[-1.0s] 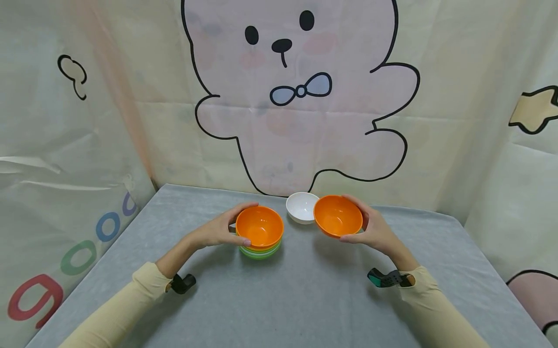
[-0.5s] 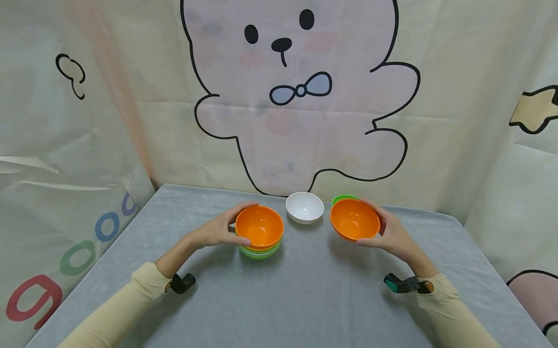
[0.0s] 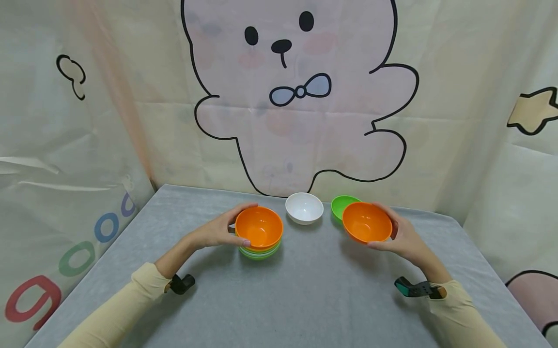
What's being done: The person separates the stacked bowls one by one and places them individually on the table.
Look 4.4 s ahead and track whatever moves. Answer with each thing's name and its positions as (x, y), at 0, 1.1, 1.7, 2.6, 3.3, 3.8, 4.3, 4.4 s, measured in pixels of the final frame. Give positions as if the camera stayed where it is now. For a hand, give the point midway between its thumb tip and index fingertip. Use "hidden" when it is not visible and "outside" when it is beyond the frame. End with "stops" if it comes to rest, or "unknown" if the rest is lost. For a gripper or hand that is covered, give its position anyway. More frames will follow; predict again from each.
orange plastic bowl: (367, 223) (402, 224) (401, 220) stops
right hand: (374, 223) (410, 224) (410, 221) (407, 217) (410, 220) (424, 215) (421, 211) (417, 212)

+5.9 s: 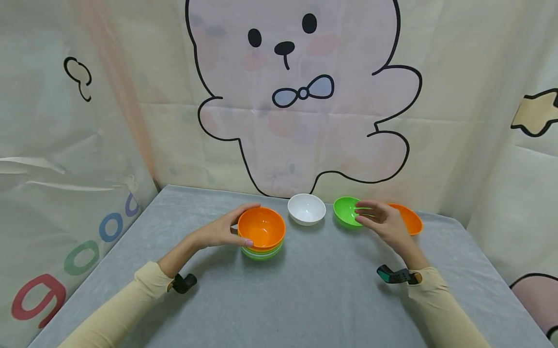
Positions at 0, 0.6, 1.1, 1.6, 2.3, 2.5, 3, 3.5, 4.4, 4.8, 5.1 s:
orange plastic bowl: (262, 228) (262, 228) (262, 228) (262, 228) (262, 228) (262, 228) (262, 228) (262, 228) (264, 225) (270, 220) (276, 218)
right hand: (362, 213) (343, 212) (326, 215) (310, 217) (290, 221) (285, 223) (273, 226) (268, 228) (269, 225) (275, 220) (281, 218)

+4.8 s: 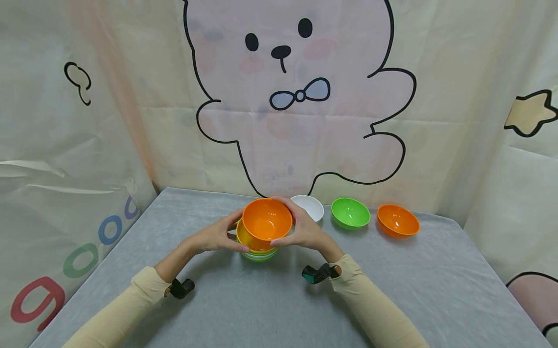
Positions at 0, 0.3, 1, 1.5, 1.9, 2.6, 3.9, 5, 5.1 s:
orange plastic bowl: (268, 221) (274, 218) (308, 214) (323, 218) (334, 223) (358, 228) (433, 236) (451, 231) (450, 232)
right hand: (273, 221) (279, 219) (314, 215) (329, 219) (341, 224) (365, 229) (441, 238) (461, 234) (461, 234)

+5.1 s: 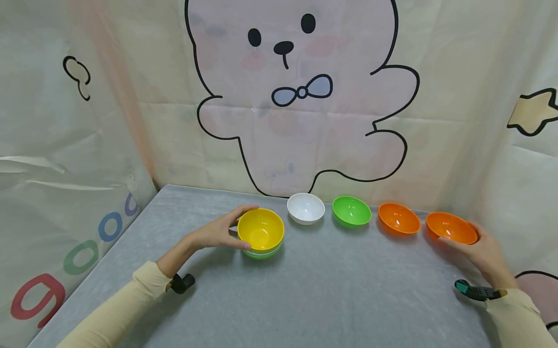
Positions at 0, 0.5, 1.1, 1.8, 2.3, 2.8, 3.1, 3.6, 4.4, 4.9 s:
right hand: (462, 232) (460, 234) (472, 234) (491, 226) (464, 217) (428, 217) (407, 219) (382, 221) (353, 221) (335, 225)

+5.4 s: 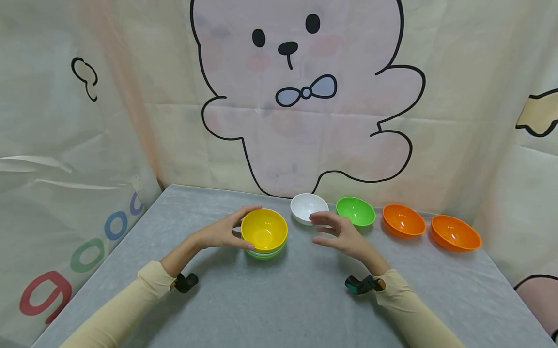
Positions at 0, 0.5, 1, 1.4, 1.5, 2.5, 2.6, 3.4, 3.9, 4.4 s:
yellow plastic bowl: (264, 230) (264, 230) (264, 230) (264, 230) (264, 230) (266, 230) (266, 229) (281, 224) (301, 225) (315, 231)
right hand: (316, 229) (296, 231) (283, 231) (274, 231) (274, 231) (272, 231) (273, 230) (289, 225) (308, 226) (323, 231)

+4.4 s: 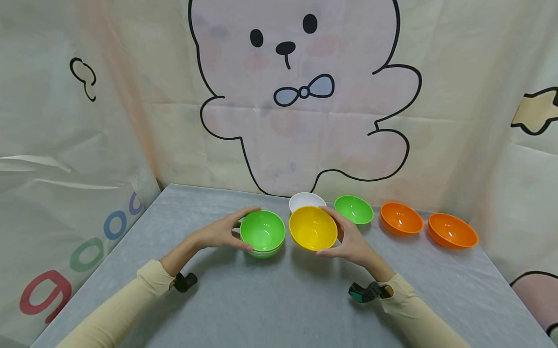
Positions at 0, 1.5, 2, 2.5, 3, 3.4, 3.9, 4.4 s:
yellow plastic bowl: (313, 229) (373, 243) (398, 247) (431, 257) (459, 267) (470, 272) stops
right hand: (322, 230) (382, 243) (408, 249) (441, 257) (471, 267) (483, 271) (485, 272) (501, 261)

